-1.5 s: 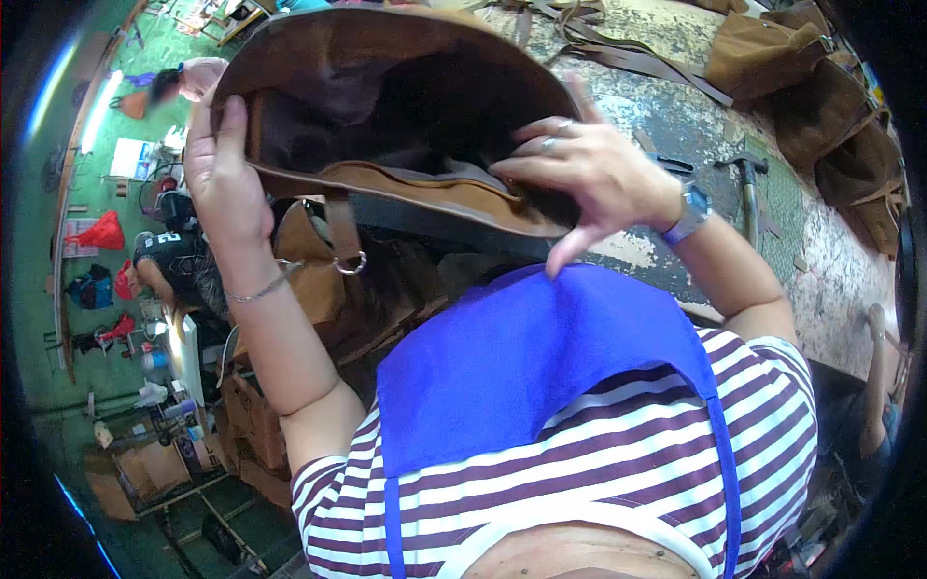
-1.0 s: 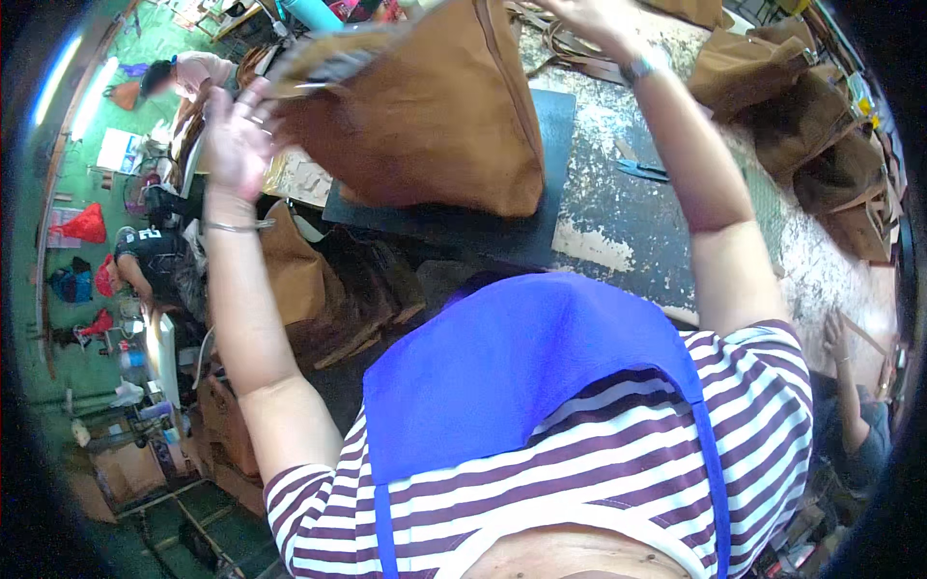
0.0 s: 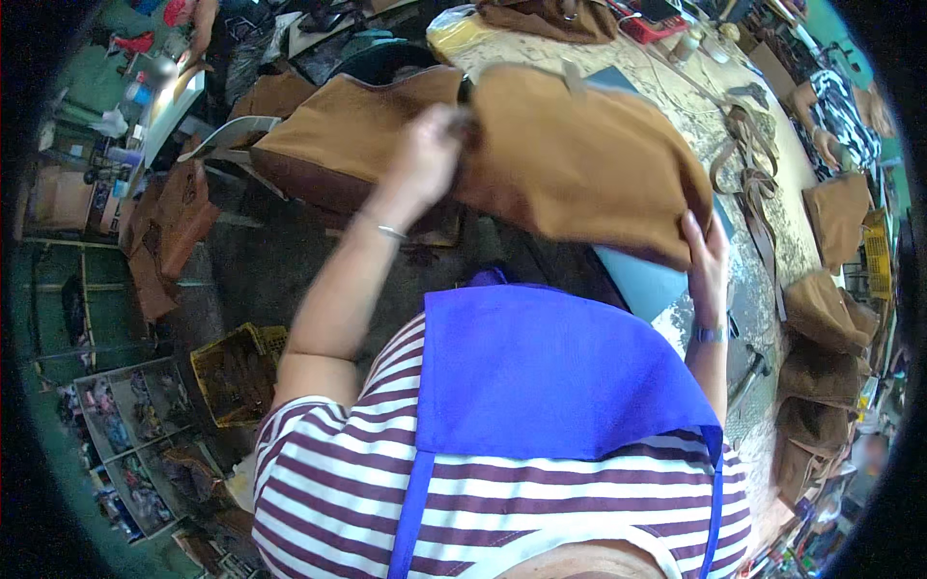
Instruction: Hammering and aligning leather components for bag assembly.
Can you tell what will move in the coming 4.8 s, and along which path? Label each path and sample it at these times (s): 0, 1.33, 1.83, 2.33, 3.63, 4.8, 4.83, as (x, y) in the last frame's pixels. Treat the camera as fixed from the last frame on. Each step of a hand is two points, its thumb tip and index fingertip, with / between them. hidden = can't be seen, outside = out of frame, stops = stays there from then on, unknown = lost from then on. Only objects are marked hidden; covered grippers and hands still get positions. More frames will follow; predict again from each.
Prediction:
brown suede bag: (587, 162) (391, 119) stops
brown suede bag with grey lining: (547, 17) (547, 17) (547, 17) (547, 17) (638, 104) (676, 197) (674, 198)
left hand: (454, 136)/(467, 115) (69, 250)/(68, 268) unknown
right hand: (686, 216)/(686, 195) (450, 186)/(455, 161) (602, 282)/(609, 270) (799, 348)/(800, 344) (695, 242)/(693, 233) (683, 238)/(704, 197) (680, 237)/(709, 197)

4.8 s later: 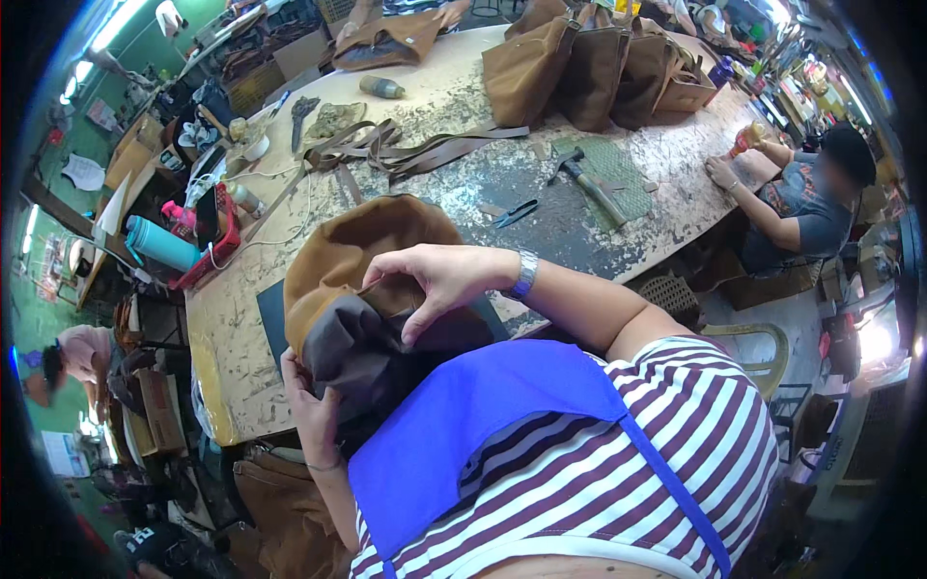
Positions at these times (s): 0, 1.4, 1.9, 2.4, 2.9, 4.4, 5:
brown suede bag with grey lining: (377, 297) (351, 283) (350, 291) (262, 229) (342, 264) (392, 246) (382, 262)
brown suede bag: (600, 80) (600, 80) (600, 80) (600, 80) (600, 80) (610, 76) (681, 110)
left hand: (336, 376)/(307, 342) (310, 360)/(305, 344) (286, 364)/(290, 339) (219, 318)/(175, 296) (404, 357)/(361, 326) (429, 368)/(414, 349) (421, 376)/(404, 358)
right hand: (409, 337)/(371, 286) (437, 220)/(434, 219) (438, 281)/(418, 258) (351, 156)/(342, 132) (370, 249)/(362, 226) (619, 77)/(627, 78) (738, 119)/(745, 117)

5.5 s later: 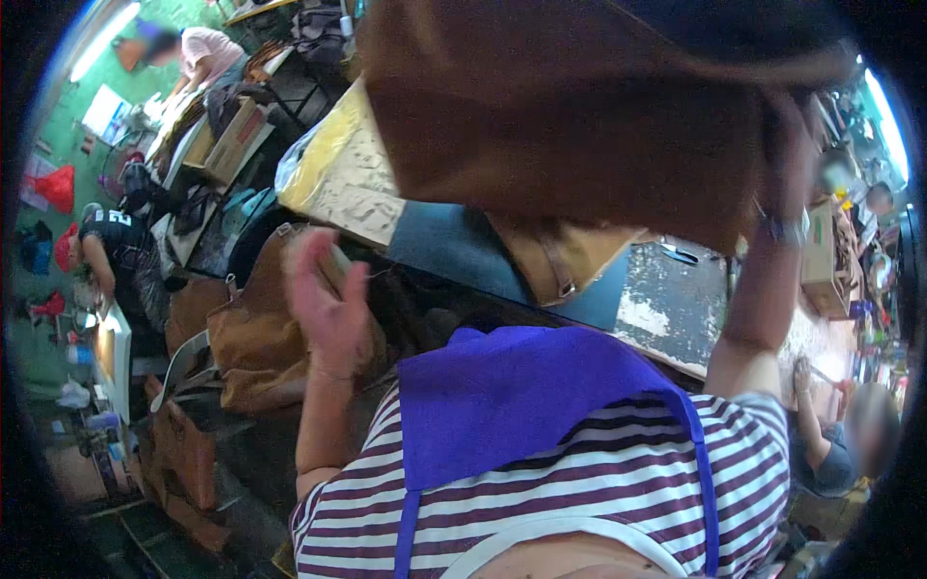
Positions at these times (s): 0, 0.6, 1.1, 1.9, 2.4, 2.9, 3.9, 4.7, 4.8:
brown suede bag with grey lining: (558, 253) (558, 253) (570, 191) (541, 212) (539, 212) (556, 168) (559, 239) (553, 220) (546, 196)
brown suede bag: (594, 109) (367, 128) (425, 126) stops
left hand: (361, 264)/(316, 235) (380, 197)/(319, 162) (383, 204)/(330, 162) (428, 254)/(440, 246) (486, 151)/(460, 140) (475, 190)/(411, 159) (443, 257)/(451, 249) (464, 219)/(460, 197) (411, 151)/(442, 147)
right hand: (757, 89)/(755, 67) (426, 94)/(418, 72) (648, 191)/(652, 169) (632, 236)/(626, 231) (641, 252)/(627, 257) (692, 179)/(687, 176) (647, 251)/(651, 245) (648, 248)/(647, 219) (642, 247)/(643, 218)

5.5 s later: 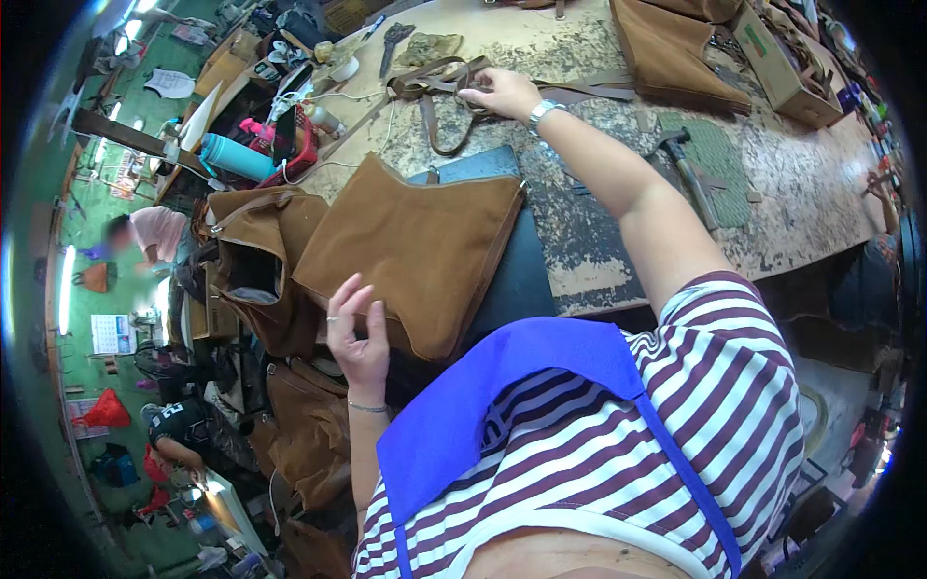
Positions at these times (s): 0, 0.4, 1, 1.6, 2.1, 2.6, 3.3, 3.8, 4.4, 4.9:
long brown leather strap: hidden hidden (450, 142) (476, 180) (479, 195) (471, 200) (343, 292) (335, 318) (331, 476) (385, 408)
bundle of brown leather straps: (471, 90) (470, 89) (522, 69) (512, 61) (594, 60) (560, 87) (521, 125) (460, 167) (473, 84) (512, 90)
left hand: (377, 302)/(367, 287) (424, 191)/(420, 175) (441, 125)/(423, 127) (402, 162)/(412, 141) (421, 165)/(413, 136) (338, 235)/(336, 196) (221, 406)/(196, 383) (239, 402)/(225, 376) (214, 520)/(201, 504) (232, 439)/(235, 441)
right hand: (465, 97)/(482, 79) (476, 82)/(472, 56) (485, 120)/(476, 100) (494, 49)/(492, 45) (442, 165)/(439, 119) (476, 23)/(487, 24) (515, 75)/(521, 67) (435, 179)/(485, 155) (485, 68)/(481, 60) (621, 126)/(610, 112)

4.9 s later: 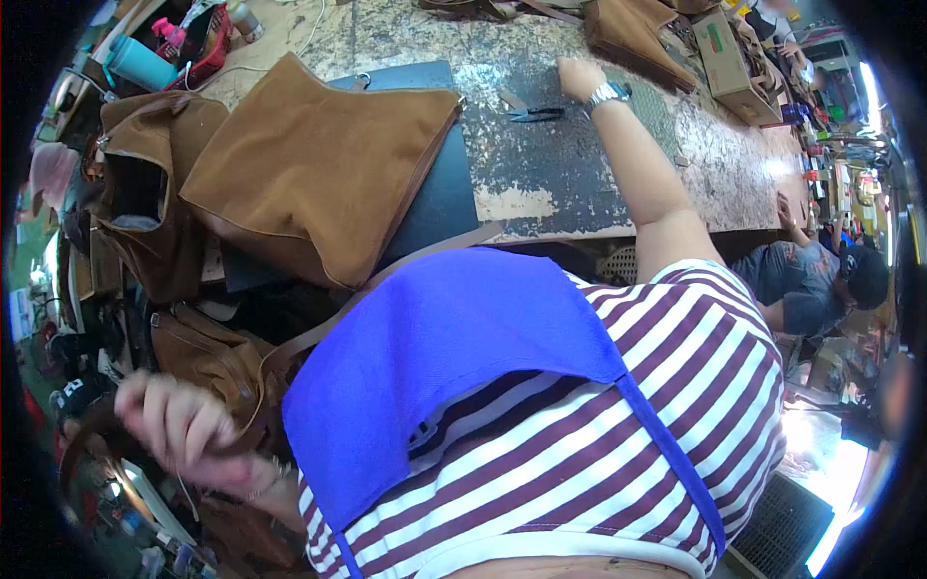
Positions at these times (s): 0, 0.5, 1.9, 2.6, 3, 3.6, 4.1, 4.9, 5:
brown suede bag with grey lining: (322, 166) (322, 166) (322, 166) (322, 166) (306, 167) (286, 174) (280, 180) (287, 183) (288, 183)
long brown leather strap: (297, 347) (467, 363) (325, 213) (538, 122) (552, 172) (443, 211) (421, 227) stops
blue thread snips: (536, 114) (521, 99) (543, 117) stops
left hand: (120, 416)/(123, 420) outside (281, 160)/(315, 152) (446, 195)/(452, 201) (454, 103)/(438, 82) (353, 167)/(358, 155) (349, 170)/(356, 161) (370, 176)/(365, 159) (370, 175)/(365, 156)
right hand: (564, 72)/(556, 57) (511, 96)/(514, 85) (623, 143)/(649, 129) (741, 39)/(712, 39) outside (395, 135)/(389, 122) (383, 171)/(373, 148) (425, 140)/(414, 132) (426, 129)/(416, 121)

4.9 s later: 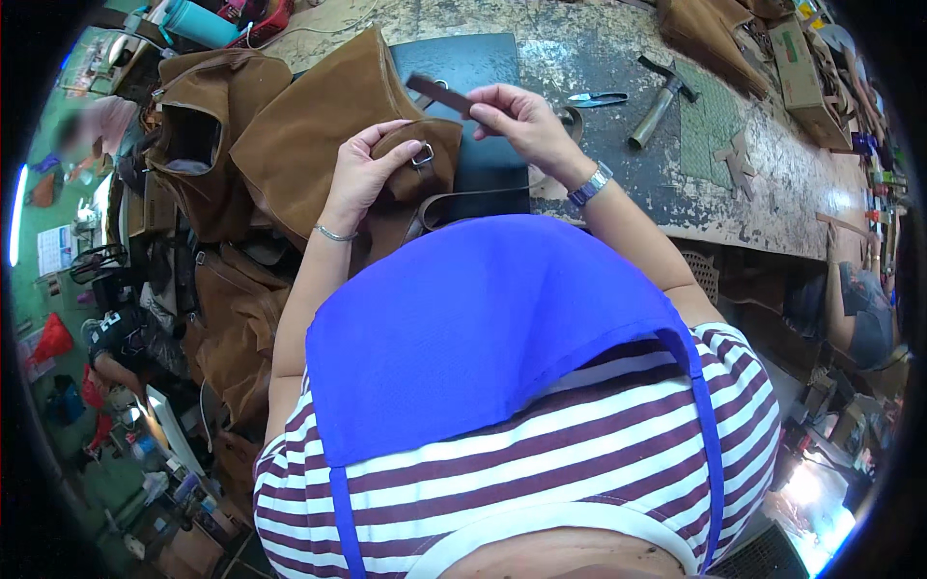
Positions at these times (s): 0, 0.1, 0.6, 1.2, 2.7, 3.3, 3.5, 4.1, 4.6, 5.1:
long brown leather strap: (471, 195) (471, 195) (461, 86) hidden (448, 91) (419, 113) stops
left hand: (418, 142)/(415, 125) (418, 141)/(415, 122) (445, 138)/(433, 118) (457, 137)/(434, 122) (416, 136)/(413, 120) (416, 136)/(413, 119) (419, 135)/(416, 119) (409, 128)/(411, 119) (399, 112)/(408, 118) (405, 115)/(408, 119)
right hand: (475, 109)/(465, 101) (476, 99)/(467, 90) (474, 95)/(468, 87) (466, 79)/(465, 87) (431, 98)/(428, 92) (429, 109)/(422, 103) stops

